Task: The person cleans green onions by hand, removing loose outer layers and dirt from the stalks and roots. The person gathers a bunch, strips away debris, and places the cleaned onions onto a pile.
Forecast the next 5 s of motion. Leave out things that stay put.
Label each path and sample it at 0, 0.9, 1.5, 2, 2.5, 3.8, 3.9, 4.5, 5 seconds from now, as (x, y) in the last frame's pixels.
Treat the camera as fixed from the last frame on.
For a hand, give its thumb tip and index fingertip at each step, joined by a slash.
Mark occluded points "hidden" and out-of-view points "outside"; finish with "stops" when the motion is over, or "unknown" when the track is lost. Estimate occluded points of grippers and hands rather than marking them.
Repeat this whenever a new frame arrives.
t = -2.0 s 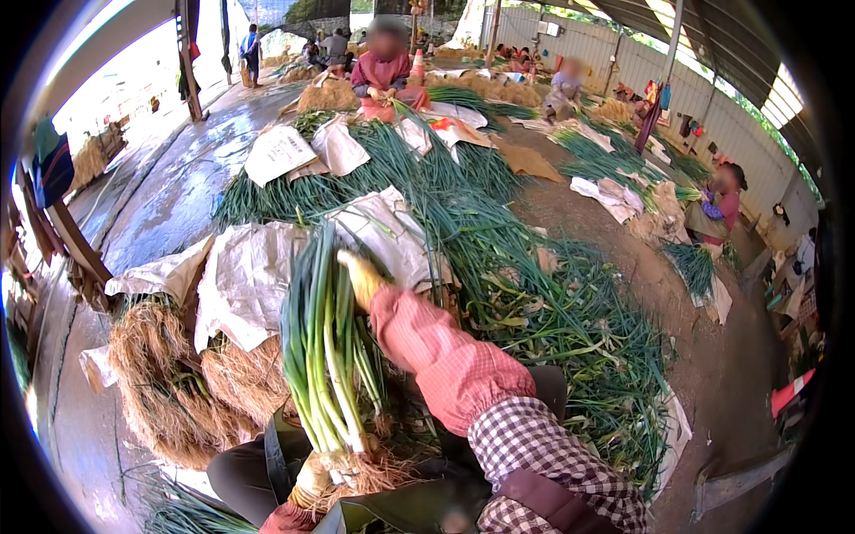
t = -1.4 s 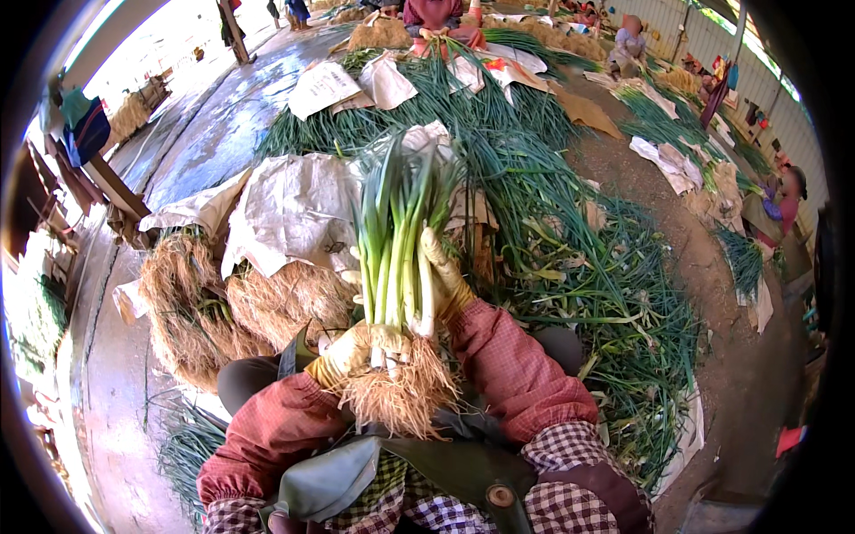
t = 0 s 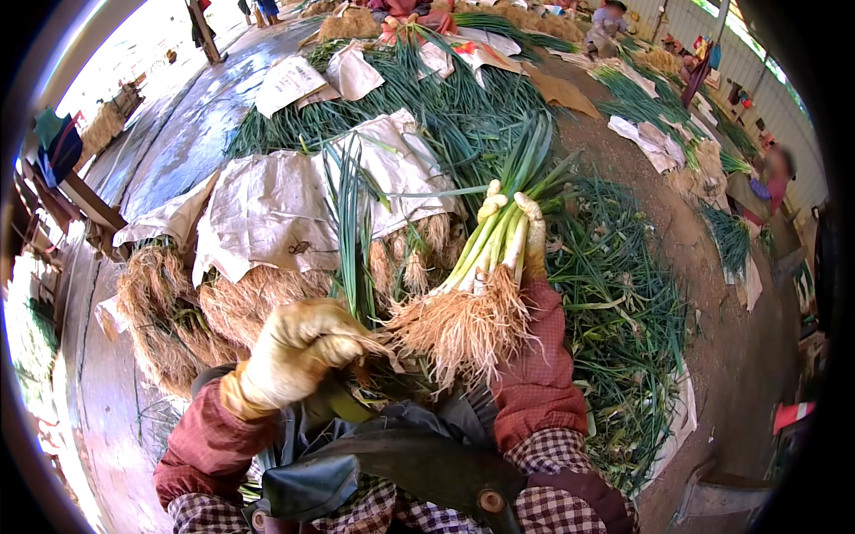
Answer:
large bunch of cleaned green onions: (492, 254) (393, 246) (100, 490) (256, 521) hidden hidden hidden hidden hidden
small bunch of green onions: (353, 247) (353, 247) (353, 247) (353, 247) (290, 263) (230, 271) (174, 271) (251, 218) (258, 226)
left hand: (360, 345)/(362, 339) (303, 298)/(308, 261) (128, 522)/(108, 517) (313, 524)/(310, 525) (157, 435)/(155, 429) (387, 353)/(395, 357) (402, 385)/(406, 388) (304, 311)/(312, 325) (284, 302)/(302, 318)
right hand: (520, 196)/(499, 186) (496, 204)/(467, 195) (479, 223)/(472, 225) (422, 276)/(423, 275) (362, 333)/(370, 329) (384, 301)/(371, 320) (357, 222)/(342, 238) (338, 259)/(339, 253) (395, 342)/(395, 332)

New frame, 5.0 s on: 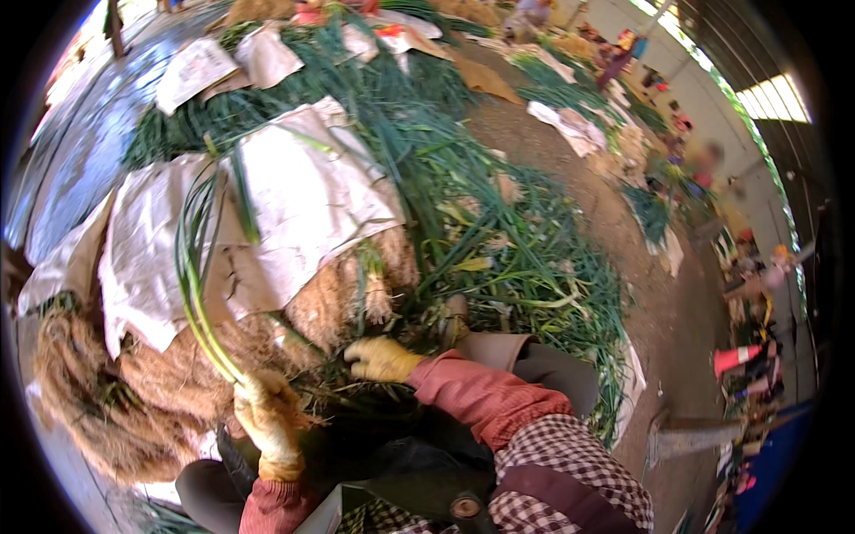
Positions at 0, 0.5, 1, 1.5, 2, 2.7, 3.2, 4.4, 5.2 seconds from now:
small bunch of green onions: (200, 307) (199, 303) (242, 286) (251, 288) (147, 258) (106, 275) (90, 277) (100, 301) (208, 285)
plain white sack: (254, 220) (228, 218) (518, 210) (547, 286) (552, 294) stops
white sack with printed logo: hidden hidden (183, 227) (183, 227) (183, 227) (189, 221) (171, 191) (162, 266) (151, 277)
big bundle of uncleaned green onions: hidden hidden (155, 286) (155, 286) (155, 286) (168, 287) (148, 278) (272, 223) (253, 243)
left hand: (243, 377)/(270, 390) (250, 369)/(271, 374) (277, 344)/(296, 353) (291, 339)/(308, 350) (159, 306)/(180, 316) (123, 314)/(124, 330) (112, 298)/(112, 298) (105, 317)/(117, 326) (257, 352)/(270, 363)
right hand: (362, 373)/(356, 360) (330, 198)/(327, 211) (660, 207)/(643, 198) (549, 338)/(546, 345) (435, 251)/(430, 253) (226, 251)/(240, 245) (188, 167)/(194, 178) (295, 330)/(268, 310) (304, 306)/(304, 302)

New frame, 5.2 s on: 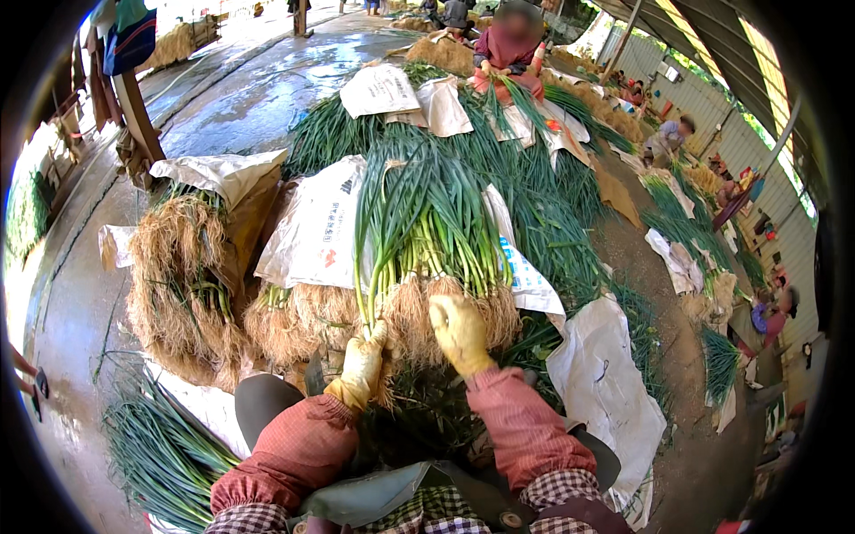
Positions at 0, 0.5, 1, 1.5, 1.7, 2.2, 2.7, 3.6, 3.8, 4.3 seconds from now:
small bunch of green onions: (374, 260) (374, 287) (374, 300) (400, 305) (405, 310) (408, 317) (388, 312) (407, 306) (404, 296) (398, 311)
left hand: (385, 325)/(389, 337) (405, 336)/(413, 336) (409, 357)/(402, 362) (431, 350)/(435, 351) (429, 355)/(434, 355) (431, 358)/(438, 361) (399, 352)/(401, 354) (422, 385)/(428, 380) (425, 363)/(430, 364) (420, 373)/(429, 369)
right hand: (432, 315)/(431, 313) (424, 327)/(417, 328) (409, 316)/(419, 318) (572, 305)/(561, 303) (442, 331)/(428, 337) (477, 263)/(482, 262) (455, 318)/(448, 316) (500, 172)/(493, 171) (500, 276)/(502, 278) (424, 326)/(420, 331)

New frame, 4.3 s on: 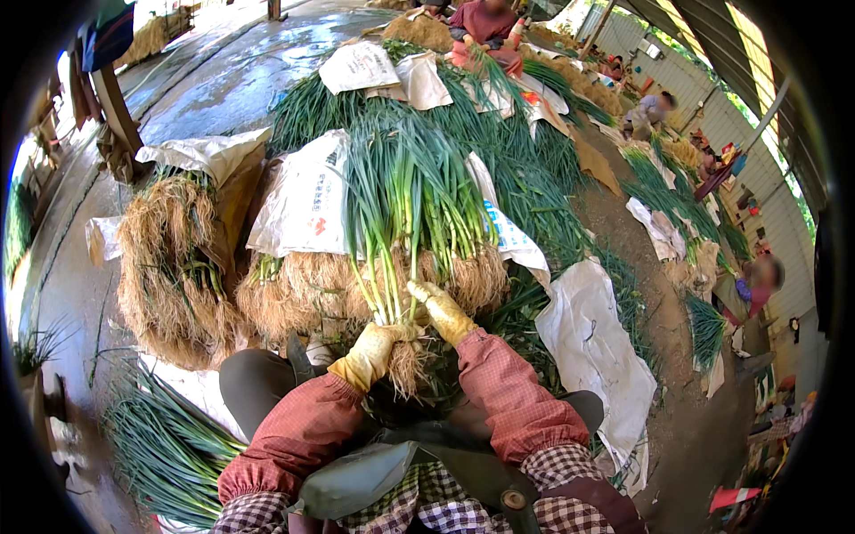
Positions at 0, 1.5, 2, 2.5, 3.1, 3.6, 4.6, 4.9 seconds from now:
small bunch of green onions: (387, 274) (354, 257) (366, 260) (375, 262) (365, 267) (371, 268) (382, 272) (385, 272)
left hand: (414, 332)/(422, 328) (377, 302)/(381, 295) (391, 302)/(397, 301) (399, 314)/(400, 295) (387, 304)/(390, 300) (394, 314)/(396, 310) (406, 321)/(405, 305) (404, 324)/(400, 313)
right hand: (414, 287)/(410, 293) (411, 280)/(421, 271) (401, 327)/(396, 315) (441, 208)/(445, 184) (416, 265)/(418, 258) (413, 270)/(407, 263) (407, 275)/(404, 281) (404, 292)/(412, 295)

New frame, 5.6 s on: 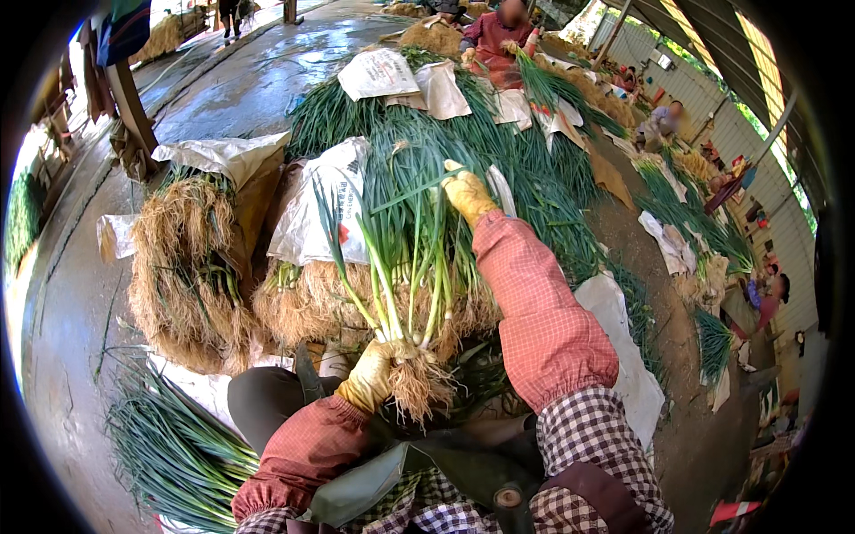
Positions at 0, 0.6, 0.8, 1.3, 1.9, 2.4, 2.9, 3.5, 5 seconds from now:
small bunch of green onions: (397, 280) (387, 289) (390, 281) (380, 282) (388, 287) (392, 292) (398, 290) (388, 290) (401, 295)
left hand: (408, 355)/(410, 340) (404, 329)/(404, 323) (406, 327)/(407, 324) (401, 322)/(404, 317) (422, 335)/(426, 336) (422, 365)/(427, 360) (424, 337)/(428, 339) (424, 338)/(426, 340) (410, 354)/(420, 339)
right hand: (445, 179)/(447, 168) (419, 331)/(425, 331) (414, 274)/(415, 267) (583, 215)/(595, 204) (421, 304)/(425, 302) (415, 323)/(423, 327) (459, 303)/(453, 309) (454, 344)/(452, 333) (447, 267)/(417, 281)

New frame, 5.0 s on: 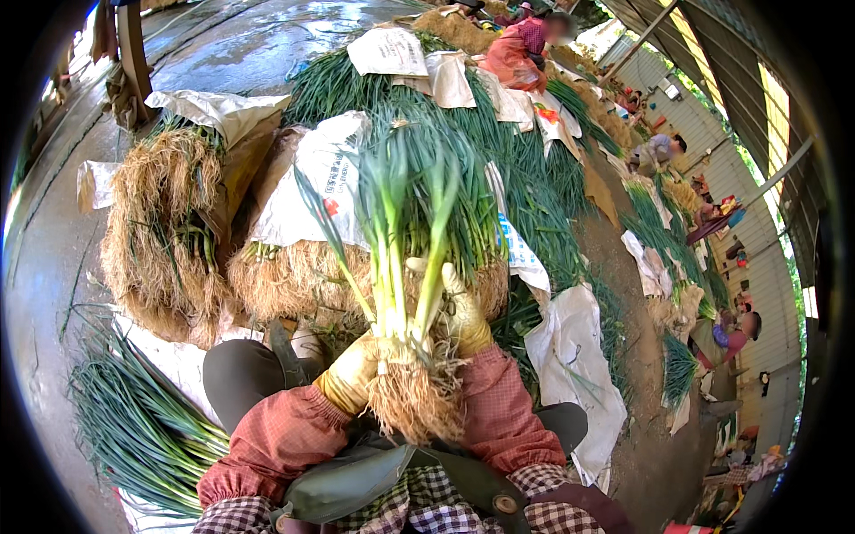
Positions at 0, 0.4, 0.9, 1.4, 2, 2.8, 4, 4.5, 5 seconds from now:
small bunch of green onions: (401, 280) (381, 272) (405, 270) (409, 272) (413, 279) (379, 266) (411, 263) (396, 266) (405, 276)
left hand: (404, 345)/(415, 330) (390, 323)/(393, 321) (418, 335)/(415, 322) (419, 344)/(417, 324) (430, 340)/(436, 333) (402, 316)/(402, 314) (428, 338)/(427, 331) (415, 326)/(419, 317) (408, 358)/(419, 341)
right hand: (452, 258)/(417, 267) (381, 355)/(380, 359) (423, 337)/(426, 332) (418, 300)/(427, 300) (504, 336)/(511, 326) (406, 285)/(395, 290) (431, 283)/(434, 279) (577, 301)/(567, 300) (581, 172)/(573, 168)

